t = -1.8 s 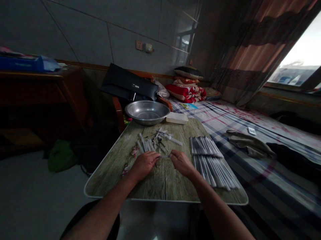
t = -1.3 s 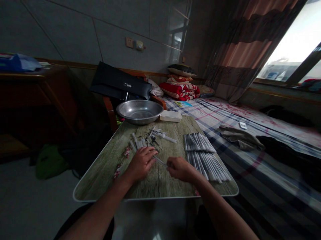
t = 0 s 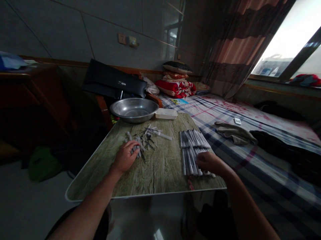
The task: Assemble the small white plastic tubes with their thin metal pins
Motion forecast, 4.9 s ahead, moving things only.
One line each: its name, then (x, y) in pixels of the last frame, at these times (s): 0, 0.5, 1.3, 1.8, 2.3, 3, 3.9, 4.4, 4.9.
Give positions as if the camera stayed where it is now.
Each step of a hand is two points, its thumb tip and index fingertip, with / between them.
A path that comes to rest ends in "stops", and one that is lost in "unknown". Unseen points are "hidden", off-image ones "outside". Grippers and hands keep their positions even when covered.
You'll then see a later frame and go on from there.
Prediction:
small white plastic tube: hidden (144, 155) (132, 149) (147, 149) (148, 149) (127, 147) (128, 148) (131, 146) (139, 147)
left hand: (140, 149)/(141, 146) (146, 151)/(148, 151) (136, 145)/(137, 146) (148, 153)/(151, 150) (149, 154)/(152, 151) (130, 144)/(132, 143) (130, 144)/(133, 142) (140, 147)/(138, 144) (144, 147)/(143, 147)
right hand: (196, 164)/(199, 168) (148, 166)/(148, 168) (150, 141)/(148, 141) (153, 144)/(150, 143) (155, 144)/(151, 144) (158, 144)/(155, 142) (150, 136)/(147, 133) (146, 139)/(148, 136) (144, 145)/(147, 145)

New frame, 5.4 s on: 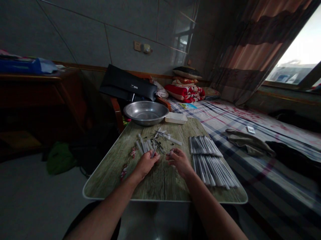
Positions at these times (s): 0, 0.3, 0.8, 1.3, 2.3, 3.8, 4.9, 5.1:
small white plastic tube: (154, 153) (159, 154) (163, 154) (163, 157) hidden (195, 152) (212, 165) hidden
left hand: (161, 155)/(158, 157) (161, 154)/(161, 158) (163, 157)/(163, 162) (162, 160)/(161, 165) (150, 148)/(152, 151) (155, 155)/(155, 154) (141, 147)/(141, 146) (139, 146)/(138, 145)
right hand: (171, 151)/(172, 152) (172, 147)/(173, 148) (166, 152)/(167, 152) (167, 156)/(166, 156) (169, 158)/(177, 150) (193, 160)/(192, 158) (212, 166)/(212, 165) (210, 163)/(211, 165)

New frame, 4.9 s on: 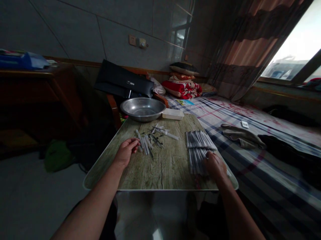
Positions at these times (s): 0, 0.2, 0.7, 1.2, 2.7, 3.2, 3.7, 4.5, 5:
small white plastic tube: hidden hidden hidden (138, 147) (138, 140) (142, 145) (142, 145) (140, 141) (140, 143)
right hand: (207, 158)/(207, 158) (205, 155)/(205, 158) (179, 159)/(177, 160) (173, 162)/(171, 162) (170, 156)/(168, 153) (163, 144)/(162, 143) (165, 144)/(162, 143) (164, 142)/(165, 143) (167, 142)/(168, 141)

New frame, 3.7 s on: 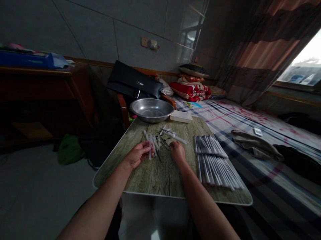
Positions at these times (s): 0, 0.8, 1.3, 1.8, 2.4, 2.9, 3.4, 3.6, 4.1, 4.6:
small white plastic tube: (150, 147) (149, 143) (148, 144) (147, 144) (153, 148) (151, 145) (153, 147) (156, 147) (160, 148) (161, 149)
thin metal pin: hidden (170, 147) (169, 144) (168, 146) (165, 146) (169, 139) (166, 141) (165, 145) (164, 146) hidden
left hand: (151, 148)/(152, 145) (148, 146)/(149, 143) (147, 145)/(149, 144) (145, 147)/(149, 145) (151, 150)/(156, 149) (153, 149)/(152, 136) (155, 151)/(156, 140) (156, 152)/(159, 143) (157, 153)/(163, 147) (156, 152)/(162, 147)
right hand: (172, 148)/(170, 146) (172, 145)/(173, 146) (175, 146)/(177, 145) (174, 147)/(175, 146) (176, 143)/(173, 143) (173, 144)/(171, 143) (169, 146)/(168, 145) (167, 145)/(167, 143) (167, 147)/(166, 145) (164, 148)/(163, 147)

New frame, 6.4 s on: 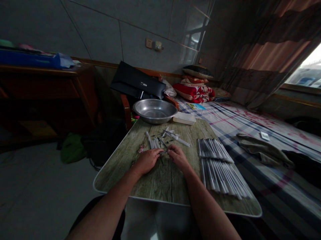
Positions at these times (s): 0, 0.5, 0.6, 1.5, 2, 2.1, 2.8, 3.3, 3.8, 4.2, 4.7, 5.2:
small white plastic tube: (165, 152) (165, 152) (166, 153) (170, 157) (174, 158) (173, 158) hidden hidden hidden hidden hidden hidden
small white plastic tube: hidden hidden hidden (149, 138) (149, 138) (149, 138) (141, 146) (153, 147) (157, 149) (157, 147) (157, 151) (166, 156)
left hand: (159, 155)/(165, 151) (158, 155)/(165, 151) (158, 156)/(165, 152) (148, 150)/(152, 144) (151, 149)/(155, 146) (153, 148)/(156, 147) (145, 140)/(146, 141) (156, 146)/(158, 148) (160, 149)/(162, 149) (160, 149)/(161, 149) (159, 151)/(160, 154) (165, 157)/(166, 151)
right hand: (168, 151)/(168, 152) (168, 149)/(169, 155) (168, 149)/(168, 153) (177, 167)/(176, 168) (182, 174)/(182, 174) (180, 172)/(179, 172) (177, 145)/(174, 142) (175, 139)/(173, 138) (164, 136)/(163, 141) (160, 140)/(159, 144) (160, 142)/(160, 146) (173, 158)/(174, 156)

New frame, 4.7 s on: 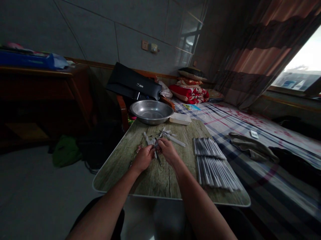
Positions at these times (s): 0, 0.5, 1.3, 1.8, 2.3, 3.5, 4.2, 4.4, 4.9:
small white plastic tube: (155, 151) (164, 155) (224, 175) hidden hidden hidden hidden hidden hidden
left hand: (157, 150)/(157, 153) (163, 155)/(163, 150) (151, 144)/(151, 141) (148, 143)/(148, 140) (143, 141)/(142, 138) stops
right hand: (158, 141)/(158, 145) (171, 156)/(171, 155) (225, 177)/(225, 178) (220, 178)/(221, 178) (172, 165)/(171, 164) (152, 145)/(150, 143) (145, 142)/(143, 139) (152, 140)/(148, 137) (170, 144)/(168, 142)

